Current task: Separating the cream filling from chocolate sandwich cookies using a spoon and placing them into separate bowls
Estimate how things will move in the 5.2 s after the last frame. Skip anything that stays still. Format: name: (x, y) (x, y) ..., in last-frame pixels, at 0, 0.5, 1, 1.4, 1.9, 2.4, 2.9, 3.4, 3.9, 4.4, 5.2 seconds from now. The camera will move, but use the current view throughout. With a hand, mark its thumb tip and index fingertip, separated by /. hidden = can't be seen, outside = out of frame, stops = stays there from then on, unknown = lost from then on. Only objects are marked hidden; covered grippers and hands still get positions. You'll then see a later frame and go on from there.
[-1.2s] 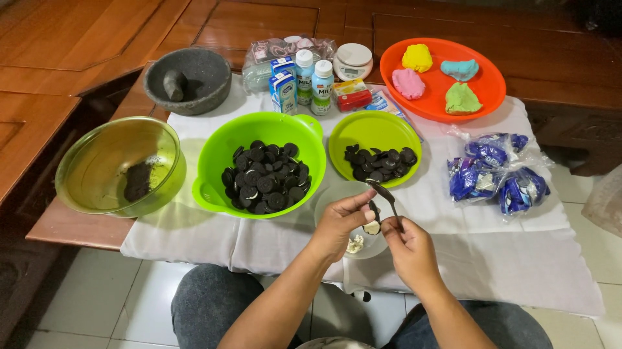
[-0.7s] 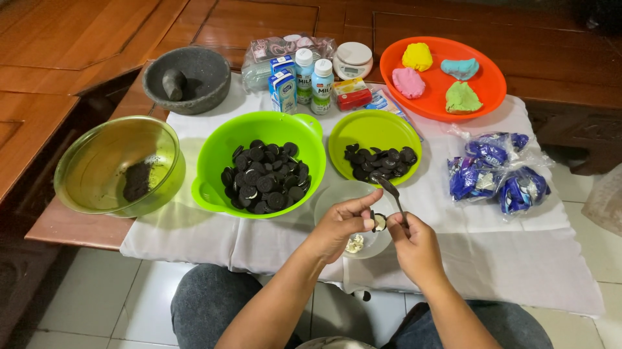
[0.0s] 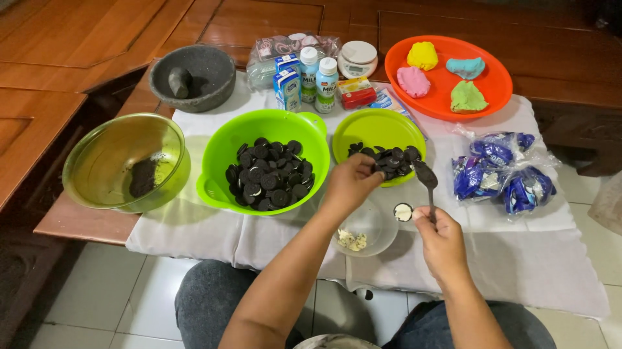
metal spoon: (430, 191) (430, 184) (393, 192) (385, 217) (380, 218) (381, 218) (393, 216) (381, 228) (375, 235) (400, 236) (393, 234)
chocolate cookie half with cream: (402, 211) (404, 206) (375, 212) (358, 203) (366, 210) (370, 214) (361, 210) (364, 241) (359, 231) (348, 236) (352, 227)
left hand: (381, 180)/(375, 164) (385, 179)/(390, 165) (378, 229)/(372, 199) (359, 218)/(352, 194) (366, 223)/(361, 208) (368, 225)/(366, 211) (360, 222)/(359, 205) (363, 253)/(360, 242) (363, 237)/(364, 232) (348, 248)/(350, 232) (344, 235)/(348, 234)
right hand: (416, 217)/(413, 213) (414, 209)/(414, 209) (385, 213)/(382, 217) (395, 238)/(380, 238) (392, 240)/(380, 242) (394, 239)/(381, 239) (400, 236)/(384, 236) (394, 247)/(383, 250) (389, 252)/(379, 258) (417, 255)/(409, 252) (416, 250)/(411, 243)

